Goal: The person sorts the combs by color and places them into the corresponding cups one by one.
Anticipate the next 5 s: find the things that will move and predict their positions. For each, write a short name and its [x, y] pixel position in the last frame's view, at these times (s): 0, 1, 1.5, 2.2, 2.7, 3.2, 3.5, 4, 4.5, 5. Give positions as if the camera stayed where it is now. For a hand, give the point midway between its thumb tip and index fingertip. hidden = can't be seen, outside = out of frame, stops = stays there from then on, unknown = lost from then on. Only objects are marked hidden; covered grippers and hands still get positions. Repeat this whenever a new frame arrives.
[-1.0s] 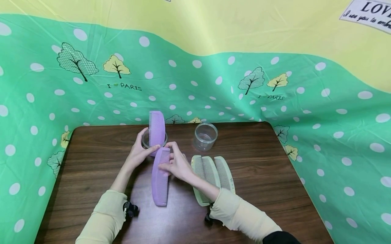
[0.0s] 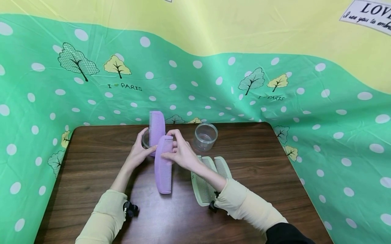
purple comb: [163, 164] [165, 151] [166, 140] [162, 128] [160, 121] [160, 119] [159, 121] [156, 124] [156, 129] [155, 133]
right hand: [169, 146] [169, 133] [172, 121] [170, 109] [169, 102] [170, 99] [168, 101] [163, 104] [162, 111] [161, 117]

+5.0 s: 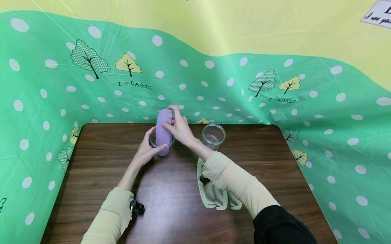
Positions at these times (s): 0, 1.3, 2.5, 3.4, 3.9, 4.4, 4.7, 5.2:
left hand: [166, 136] [165, 136] [164, 136] [163, 133] [173, 132] [194, 135] [203, 135] [210, 136]
right hand: [170, 116] [176, 114] [191, 134] [196, 147] [201, 151] [206, 156] [207, 159] [209, 162]

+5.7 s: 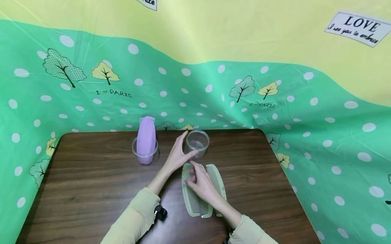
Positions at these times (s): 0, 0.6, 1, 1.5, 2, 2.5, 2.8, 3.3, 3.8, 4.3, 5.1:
clear plastic cup: [197, 144] [197, 144] [197, 144] [197, 144] [194, 145] [189, 147] [185, 149] [182, 150] stops
left hand: [198, 141] [201, 139] [202, 139] [203, 139] [201, 140] [195, 142] [191, 143] [188, 145] stops
right hand: [194, 172] [193, 175] [193, 177] [192, 179] [191, 181] [191, 182] [191, 183] [195, 185] [196, 184] [200, 178] [201, 179]

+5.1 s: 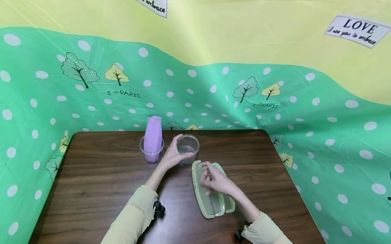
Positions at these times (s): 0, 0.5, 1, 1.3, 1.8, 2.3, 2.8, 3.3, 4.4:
pale green comb: [202, 190] [204, 181] [206, 169] [208, 161] [209, 153] [208, 144] [203, 134] [197, 128] [188, 133]
right hand: [205, 176] [210, 168] [214, 155] [217, 148] [219, 140] [218, 131] [213, 122] [206, 117] [197, 121]

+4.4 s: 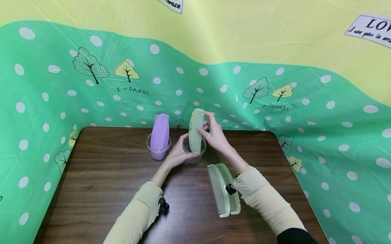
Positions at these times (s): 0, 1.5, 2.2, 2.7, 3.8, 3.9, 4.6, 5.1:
right hand: [206, 121] [207, 129] [213, 129] [217, 132] [219, 151] [219, 153] [217, 165] [218, 171]

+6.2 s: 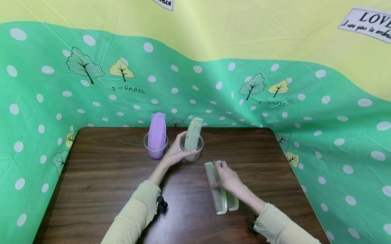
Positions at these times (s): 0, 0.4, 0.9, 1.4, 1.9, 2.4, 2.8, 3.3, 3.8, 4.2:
pale green comb: [217, 188] [216, 188] [214, 190] [214, 190] [217, 189] [218, 183] [219, 176] [218, 165] [220, 154] [219, 146]
right hand: [218, 176] [218, 177] [216, 179] [216, 178] [219, 178] [222, 171] [226, 165] [227, 156] [230, 146] [229, 139]

